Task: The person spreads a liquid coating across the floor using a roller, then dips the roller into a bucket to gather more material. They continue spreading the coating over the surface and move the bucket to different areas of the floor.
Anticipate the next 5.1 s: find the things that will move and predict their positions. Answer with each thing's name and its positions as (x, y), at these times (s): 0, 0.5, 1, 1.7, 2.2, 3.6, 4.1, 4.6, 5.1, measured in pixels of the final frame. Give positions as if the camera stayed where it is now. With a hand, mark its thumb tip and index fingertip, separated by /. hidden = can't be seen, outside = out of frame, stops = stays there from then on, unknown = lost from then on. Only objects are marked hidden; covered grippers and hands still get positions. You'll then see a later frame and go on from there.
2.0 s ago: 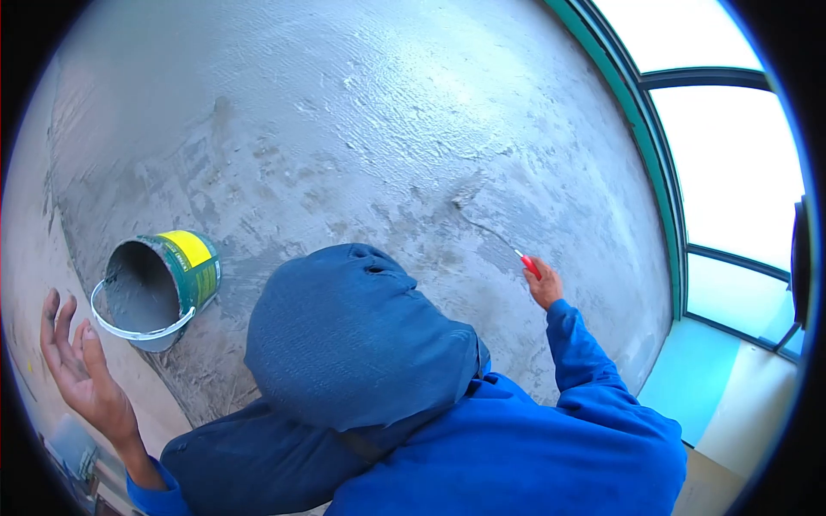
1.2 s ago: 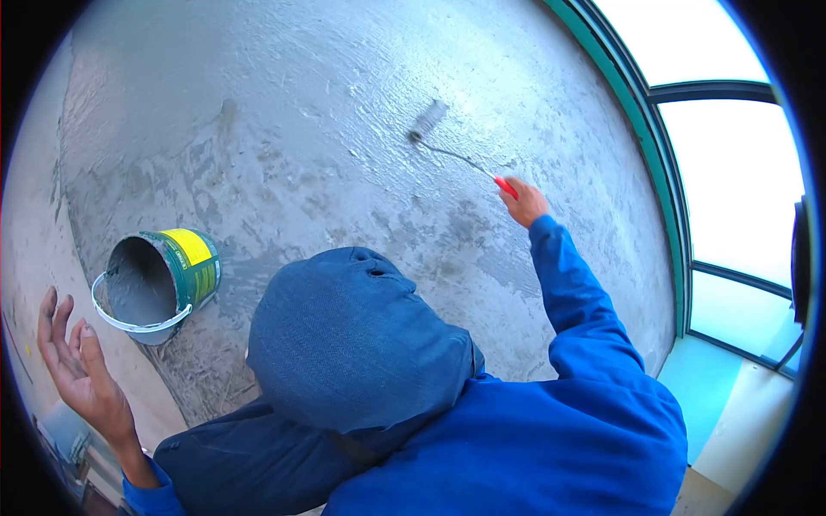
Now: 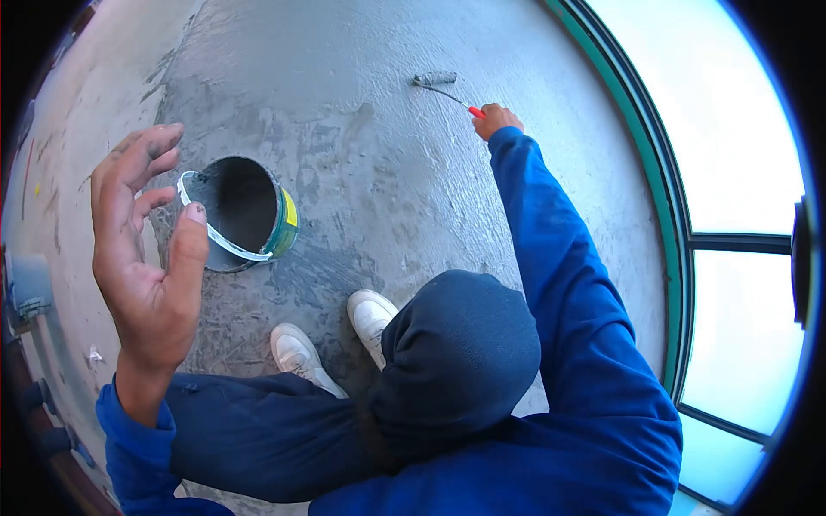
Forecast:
paint roller with red handle: (449, 95) (499, 253) (443, 152) (385, 22) (425, 94) (438, 73) (429, 63) (508, 246) (479, 256)
left hand: (181, 208)/(167, 129) (202, 186)/(191, 108) (181, 181)/(173, 114) (146, 179)/(143, 128) (148, 193)/(140, 118) (176, 171)/(176, 107) (162, 176)/(158, 115) (173, 196)/(169, 113) (171, 203)/(167, 121)
right hand: (477, 120)/(483, 120) (524, 299)/(529, 293) (471, 192)/(479, 187) (406, 30)/(415, 29) (456, 126)/(465, 127) (467, 98)/(474, 100) (460, 86)/(466, 85) (529, 290)/(535, 289) (509, 301)/(515, 293)

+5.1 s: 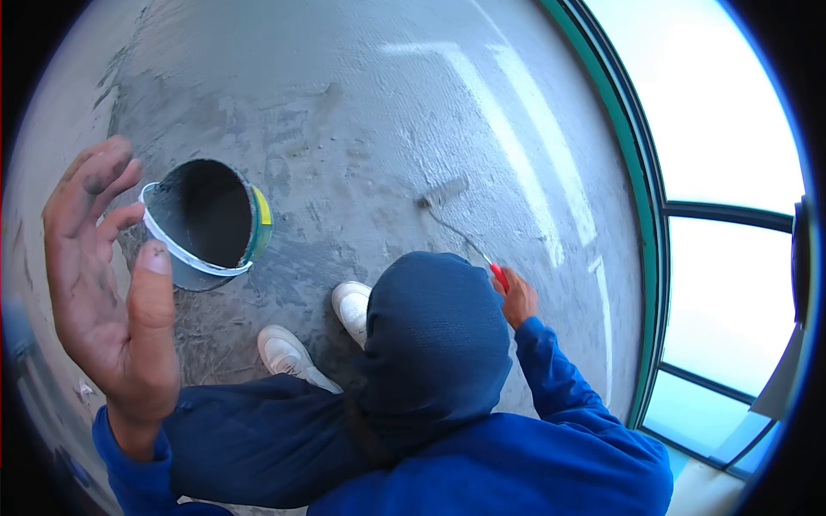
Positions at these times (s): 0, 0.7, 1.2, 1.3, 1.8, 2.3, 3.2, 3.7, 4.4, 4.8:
paint roller with red handle: (462, 236) (354, 35) (399, 135) (421, 178) (473, 300) (434, 207) (499, 266) (540, 282) (542, 266) (451, 151)
green and yellow bucket with white handle: (206, 223) (206, 223) (206, 223) (206, 223) (206, 223) (206, 223) (206, 223) (206, 223) (195, 232) (184, 251)
left hand: (135, 257)/(110, 150) (89, 307)/(45, 202) (96, 310)/(47, 203) (99, 293)/(58, 192) (118, 255)/(96, 174) (115, 232)/(96, 169) (147, 196)/(145, 188) (136, 184)/(136, 172) (112, 203)/(114, 194) (124, 191)/(124, 201)
right hand: (495, 280)/(501, 272) (384, 49)/(391, 44) (433, 177)/(442, 176) (453, 225)/(462, 225) (498, 345)/(504, 337) (464, 250)/(470, 244) (525, 306)/(529, 299) (555, 317)/(558, 311) (551, 303)/(554, 295) (496, 191)/(497, 179)

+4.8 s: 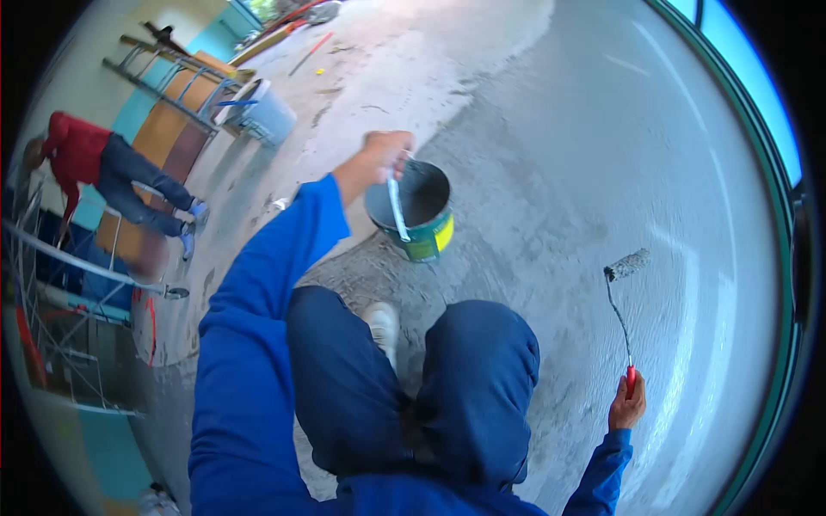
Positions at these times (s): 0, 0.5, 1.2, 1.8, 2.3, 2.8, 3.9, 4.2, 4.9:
paint roller with red handle: (622, 320) (533, 223) (483, 236) (464, 222) (427, 180) (417, 199) (512, 279) (534, 316) (516, 350)
green and yellow bucket with white handle: (413, 209) (430, 194) stops
left hand: (414, 142)/(410, 147) (420, 142)/(416, 146) (244, 214)/(251, 213) (279, 241)/(286, 240) (372, 207)/(393, 193) (351, 276)/(369, 265) (357, 293)/(374, 288) (358, 294)/(374, 287) (348, 305)/(367, 301)
right hand: (626, 379)/(635, 372) (575, 283)/(582, 272) (480, 292)/(502, 289) (468, 275)/(484, 262) (459, 191)/(461, 175) (428, 188)/(431, 190) (509, 323)/(522, 320) (519, 359)/(531, 359) (505, 392)/(514, 391)

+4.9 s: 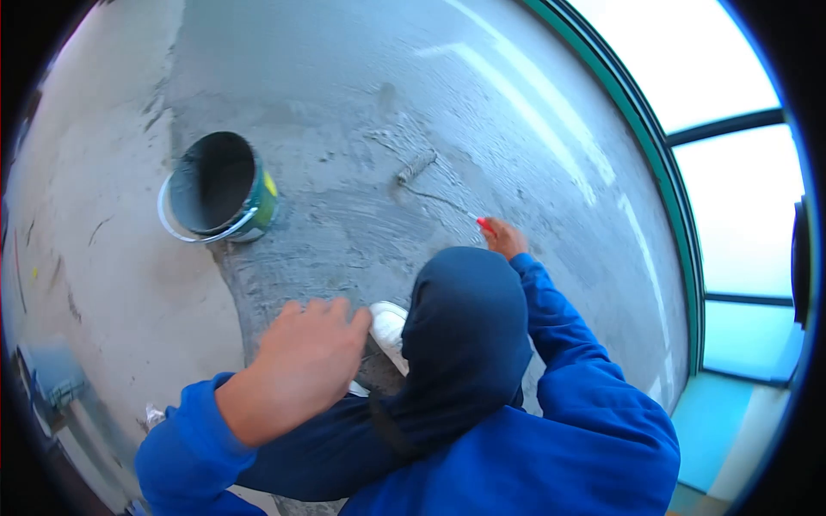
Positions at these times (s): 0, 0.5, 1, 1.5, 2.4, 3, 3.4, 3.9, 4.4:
paint roller with red handle: (444, 201) (265, 139) (227, 196) (301, 149) (446, 243) (333, 118) (217, 187) (222, 189) (317, 109)
left hand: (354, 358)/(359, 324) (340, 351)/(343, 328) (324, 352)/(331, 319) (332, 354)/(335, 327) (338, 344)/(336, 326) (330, 348)/(331, 327) (317, 346)/(322, 324) (324, 355)/(330, 333) (320, 348)/(324, 320)
right hand: (484, 231)/(485, 222) (349, 110)/(343, 96) (241, 168)/(240, 166) (381, 153)/(377, 132) (485, 286)/(488, 275) (414, 133)/(414, 113) (246, 137)/(246, 132) (263, 141)/(259, 139) (376, 118)/(378, 103)

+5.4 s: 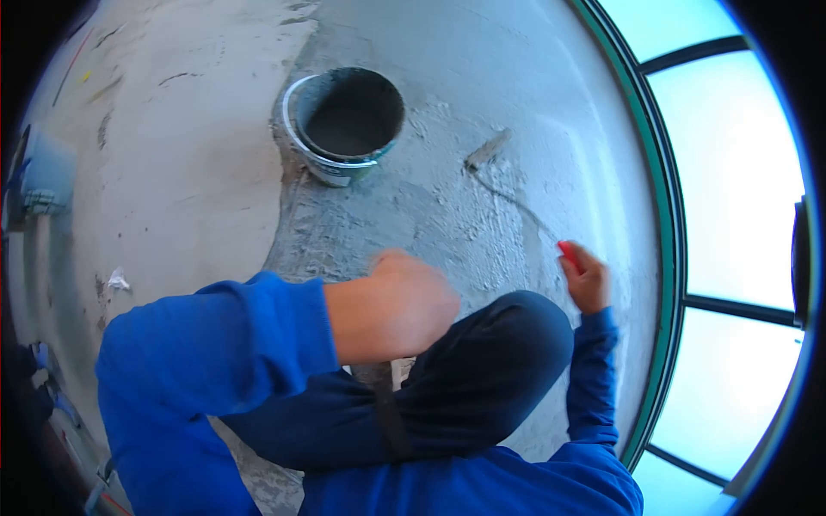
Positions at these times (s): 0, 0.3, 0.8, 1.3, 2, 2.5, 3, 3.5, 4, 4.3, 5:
paint roller with red handle: (519, 206) (449, 124) (368, 132) (530, 185) (520, 337) (562, 294) (422, 117) (356, 136) (485, 120) (467, 178) (478, 283)
left hand: (410, 328)/(419, 309) (407, 329)/(415, 309) (399, 336)/(413, 314) (424, 339)/(438, 312) (440, 333)/(454, 306) (428, 342)/(441, 318) (413, 331)/(423, 312) (417, 330)/(421, 314) (410, 327)/(422, 305) (404, 323)/(414, 300) (413, 328)/(425, 309)
right hand: (563, 258)/(567, 244) (537, 142)/(531, 125) (401, 124)/(395, 114) (585, 234)/(586, 214) (522, 373)/(528, 367) (582, 341)/(587, 331) (503, 108)/(494, 98) (376, 106)/(379, 111) (565, 166)/(565, 149) (508, 218)/(514, 205) (519, 358)/(521, 348)

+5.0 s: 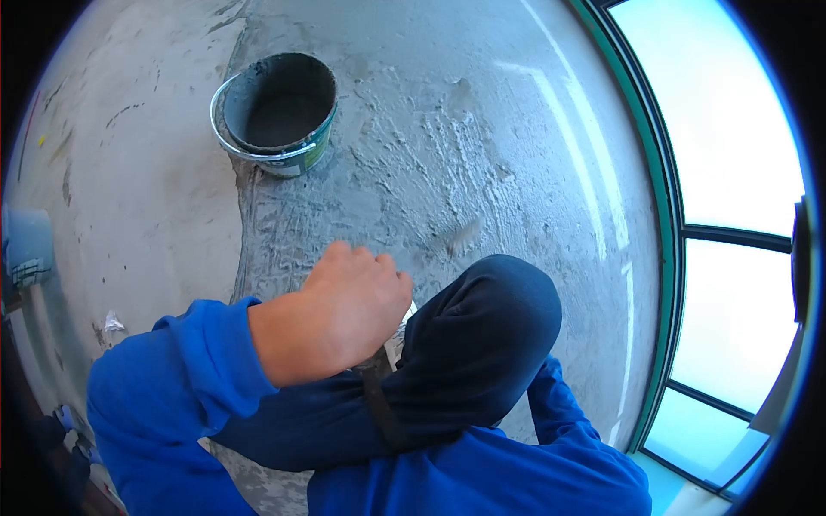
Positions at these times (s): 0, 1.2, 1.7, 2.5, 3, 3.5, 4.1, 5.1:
paint roller with red handle: (460, 245) (303, 105) (433, 127) (509, 212) (321, 87) (298, 110) (418, 184) (520, 303)
left hand: (372, 315)/(383, 293) (364, 320)/(375, 296) (358, 313)/(368, 285) (368, 322)/(379, 299) (362, 319)/(370, 293) (361, 324)/(369, 299) (356, 330)/(365, 308) (354, 273)/(364, 238)
right hand: (516, 317)/(516, 306) (374, 68)/(368, 69) (490, 166)/(493, 151) (562, 249)/(562, 238) (405, 38)/(390, 36) (352, 68)/(350, 74) (479, 214)/(478, 200) (524, 350)/(531, 341)

